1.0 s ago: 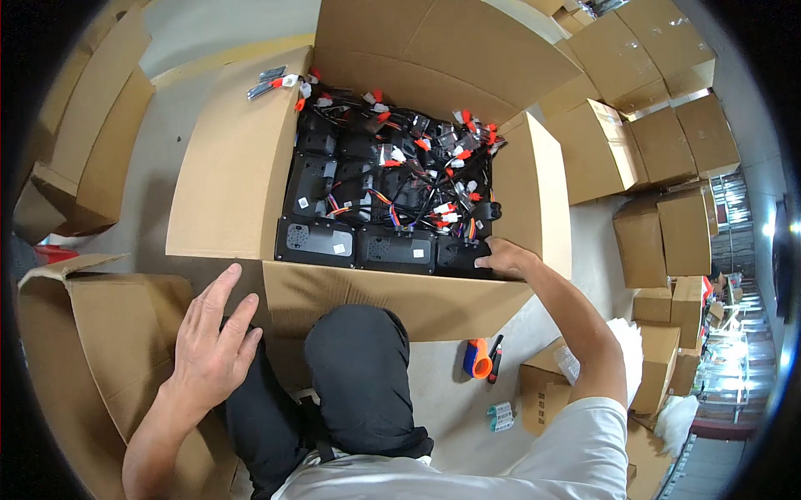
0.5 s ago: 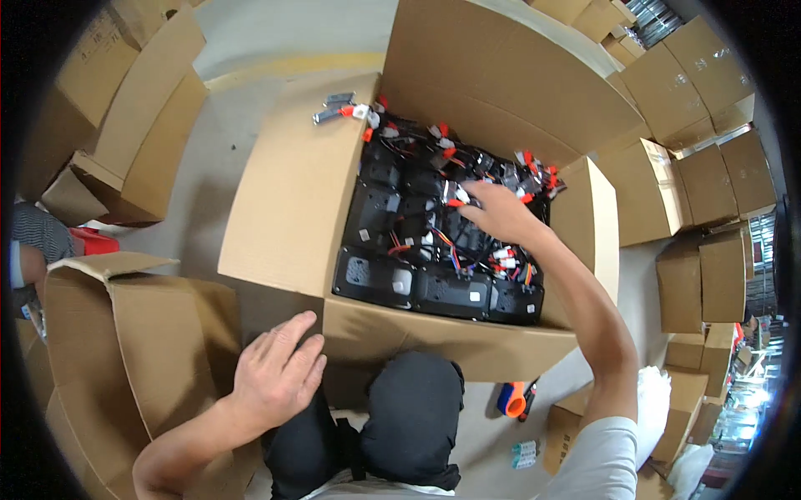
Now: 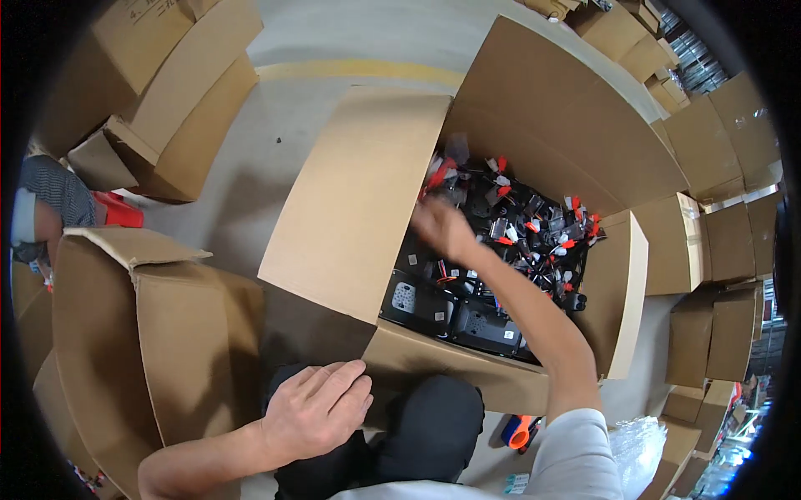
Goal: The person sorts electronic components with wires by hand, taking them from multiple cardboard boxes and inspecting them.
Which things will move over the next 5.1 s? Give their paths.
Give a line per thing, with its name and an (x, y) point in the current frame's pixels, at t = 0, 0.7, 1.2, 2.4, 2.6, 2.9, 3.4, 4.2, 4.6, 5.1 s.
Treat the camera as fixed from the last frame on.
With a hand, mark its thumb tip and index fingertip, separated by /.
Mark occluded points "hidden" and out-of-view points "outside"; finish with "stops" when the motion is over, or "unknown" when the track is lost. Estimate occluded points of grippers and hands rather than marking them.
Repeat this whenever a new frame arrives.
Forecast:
black display unit with cable: hidden hidden hidden (86, 344) (96, 341) (202, 290) (176, 306) (223, 478) (264, 469) outside
black display unit with cable: hidden hidden hidden hidden hidden hidden (145, 318) (200, 496) outside outside
cable with red and white connectors: (441, 169) hidden hidden hidden hidden hidden hidden hidden (437, 199) (437, 199)
left hand: (360, 396)/(361, 381) (259, 414)/(248, 412) (212, 381)/(209, 378) (70, 352)/(75, 320) (55, 342)/(66, 304) (143, 298)/(135, 290) (137, 329)/(131, 326) outside/(92, 416) outside outside
right hand: (414, 218)/(420, 216) (459, 299)/(460, 283) (488, 316)/(497, 313) (258, 357)/(255, 304) (112, 362)/(121, 306) (197, 338)/(227, 276) (180, 366)/(205, 289) outside/(237, 455) (332, 477)/(300, 465) outside

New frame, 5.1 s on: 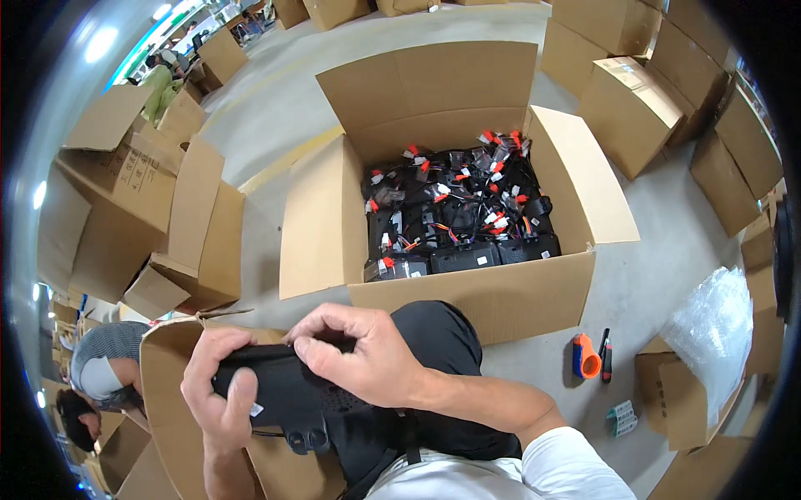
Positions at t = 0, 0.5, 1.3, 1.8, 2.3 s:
black display unit with cable: (285, 351) (356, 335) (484, 303) (471, 312) (456, 353)
black display unit with cable: (285, 390) (364, 367) (496, 115) (506, 147) (506, 151)
left hand: (257, 370)/(241, 330) (336, 377)/(313, 333) (501, 125)/(492, 125) (511, 139)/(501, 146) (508, 140)/(499, 162)
right hand: (306, 345)/(297, 342) (385, 351)/(398, 319) (483, 309)/(494, 275) (457, 333)/(455, 310) (442, 345)/(437, 335)

